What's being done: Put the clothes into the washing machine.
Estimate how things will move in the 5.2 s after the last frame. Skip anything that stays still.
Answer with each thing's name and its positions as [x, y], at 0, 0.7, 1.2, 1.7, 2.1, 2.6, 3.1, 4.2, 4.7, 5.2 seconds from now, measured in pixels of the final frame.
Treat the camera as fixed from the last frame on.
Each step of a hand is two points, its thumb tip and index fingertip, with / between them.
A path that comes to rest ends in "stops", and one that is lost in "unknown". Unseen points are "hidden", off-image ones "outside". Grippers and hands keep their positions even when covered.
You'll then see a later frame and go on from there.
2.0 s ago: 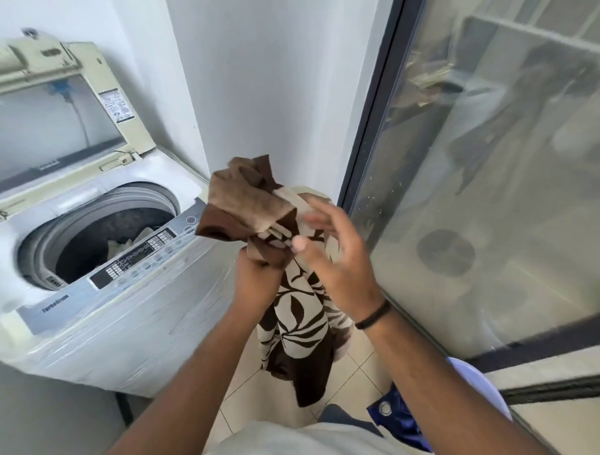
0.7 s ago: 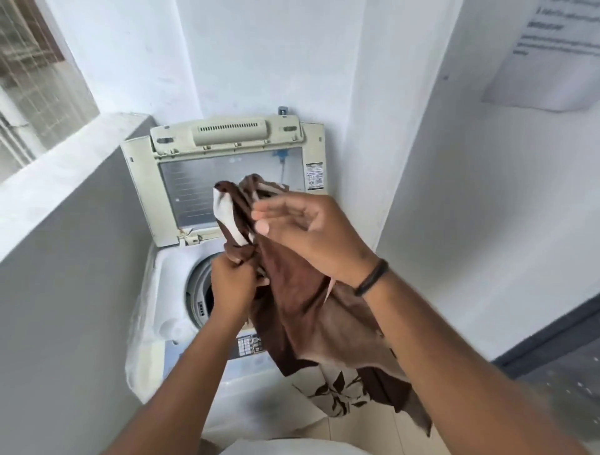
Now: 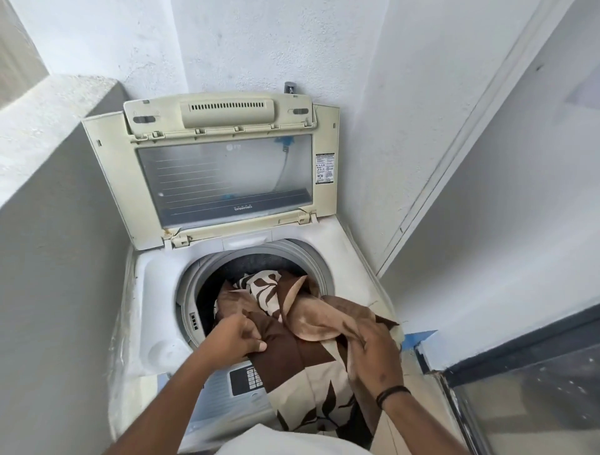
brown and cream leaf-patterned curtain: [300, 342] [288, 302] [293, 317] [264, 293] [266, 294] [265, 291] [264, 291] [290, 333] hidden hidden
left hand: [264, 351]/[257, 353] [214, 223]/[215, 229] [288, 347]/[284, 313] [154, 244]/[154, 253] [244, 327]/[226, 289] [231, 332]/[247, 333] [272, 342]/[263, 326] outside outside outside
right hand: [352, 335]/[345, 320] [297, 318]/[305, 287] [315, 336]/[323, 296] [323, 202]/[310, 191] [287, 289]/[290, 299] [287, 327]/[285, 314] [282, 345]/[282, 349] outside unknown

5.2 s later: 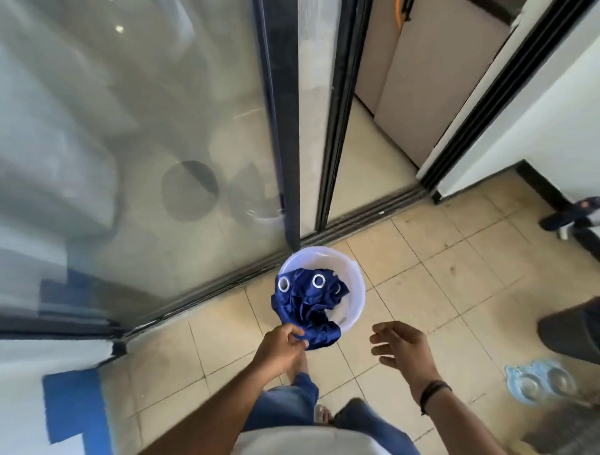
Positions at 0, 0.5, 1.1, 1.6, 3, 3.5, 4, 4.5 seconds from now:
blue curtain with metal eyelets: [307, 305] [305, 289] [309, 290] [302, 290] [294, 304] [286, 331] outside hidden
left hand: [307, 344]/[304, 337] [286, 304]/[285, 294] [304, 321]/[303, 318] [283, 294]/[279, 298] [281, 308]/[285, 306] [199, 392]/[220, 390] outside unknown
right hand: [383, 335]/[373, 335] [318, 310]/[319, 315] [313, 284]/[311, 303] [286, 323]/[285, 315] [281, 262]/[297, 278] [300, 293]/[302, 303] [38, 438]/outside unknown

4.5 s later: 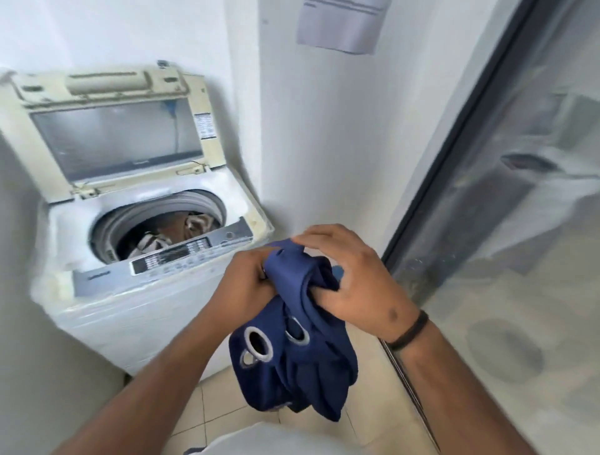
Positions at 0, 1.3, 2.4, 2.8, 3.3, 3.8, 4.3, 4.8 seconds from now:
blue curtain with metal eyelets: [298, 333] [151, 200] [153, 224] [159, 211] [164, 219] [171, 213] [173, 196] [163, 195]
left hand: [273, 274]/[271, 288] [121, 153]/[77, 102] [139, 188]/[106, 157] [148, 239]/[126, 236] [137, 228]/[135, 231] [166, 190]/[141, 181] [163, 241]/[156, 249] [170, 234]/[145, 220]
right hand: [309, 280]/[293, 236] [207, 198]/[207, 200] [184, 232]/[192, 229] [173, 155]/[172, 155] [181, 226]/[192, 219] [197, 210]/[206, 215] [160, 194]/[164, 184] [165, 191]/[171, 196]

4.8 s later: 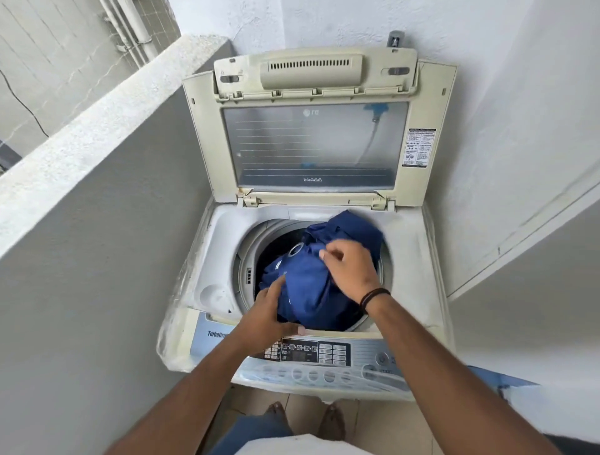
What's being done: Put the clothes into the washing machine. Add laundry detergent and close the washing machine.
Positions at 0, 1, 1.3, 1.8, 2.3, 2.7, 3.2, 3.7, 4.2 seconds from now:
blue curtain with metal eyelets: [317, 277] [305, 285] [300, 271] [307, 285] [308, 278] [310, 279] stops
left hand: [307, 327]/[289, 276] [290, 238]/[287, 223] [303, 254]/[309, 240] [303, 279]/[306, 259] [298, 284]/[295, 286] [308, 272]/[297, 279] [317, 226]/[315, 225] [301, 211]/[303, 219] [289, 207]/[305, 222]
right hand: [323, 254]/[328, 264] [295, 276]/[305, 244] [297, 302]/[302, 281] [311, 261]/[316, 250] [315, 313]/[313, 300] [304, 243]/[305, 234] [313, 218]/[318, 214] [323, 213]/[330, 205] [323, 210]/[338, 207]

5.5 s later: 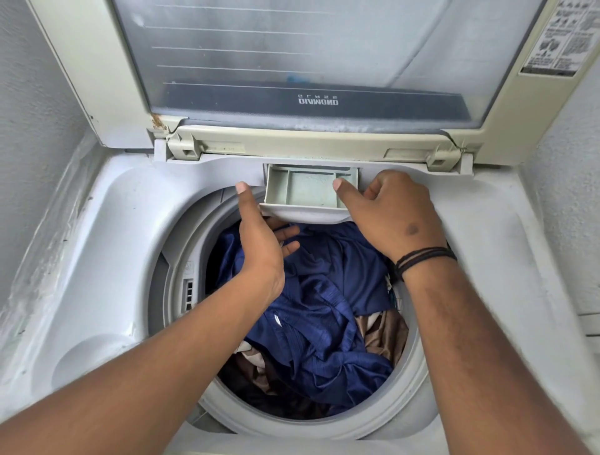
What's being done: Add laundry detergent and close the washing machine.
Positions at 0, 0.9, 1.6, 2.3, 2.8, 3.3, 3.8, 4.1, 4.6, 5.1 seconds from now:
blue curtain with metal eyelets: [317, 311] [305, 301] hidden hidden hidden hidden hidden hidden hidden hidden
left hand: [242, 188]/[280, 200] [277, 247]/[271, 255] outside unknown
right hand: [339, 177]/[366, 203] [296, 343]/[292, 285] [58, 430]/[55, 424] unknown

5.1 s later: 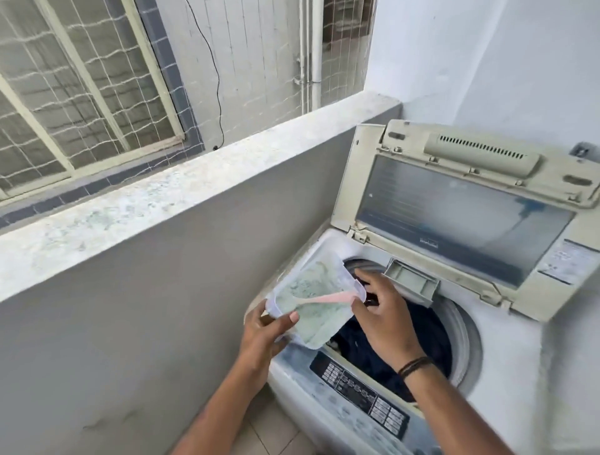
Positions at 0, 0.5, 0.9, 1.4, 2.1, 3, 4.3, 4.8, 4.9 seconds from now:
clear plastic tub of detergent powder: [315, 298] [302, 307] [302, 304] [309, 302] [311, 297] [315, 302] [328, 272] [360, 262] [359, 264]
pink plastic spoon: [323, 299] [308, 304] [297, 315] [315, 285] [300, 312] [326, 307] [355, 287] [427, 261] [438, 263]
left hand: [299, 320]/[283, 298] [292, 330]/[284, 312] [297, 335]/[276, 312] [303, 335]/[283, 310] [303, 331]/[281, 308] [309, 334]/[282, 307] [326, 294]/[300, 287] [365, 270]/[331, 272] [365, 271]/[332, 274]
right hand: [354, 298]/[352, 272] [327, 307]/[322, 299] [316, 318]/[318, 318] [325, 305]/[316, 286] [322, 335]/[316, 330] [335, 323]/[332, 321] [376, 298]/[362, 293] [447, 276]/[437, 271] [456, 278]/[446, 272]

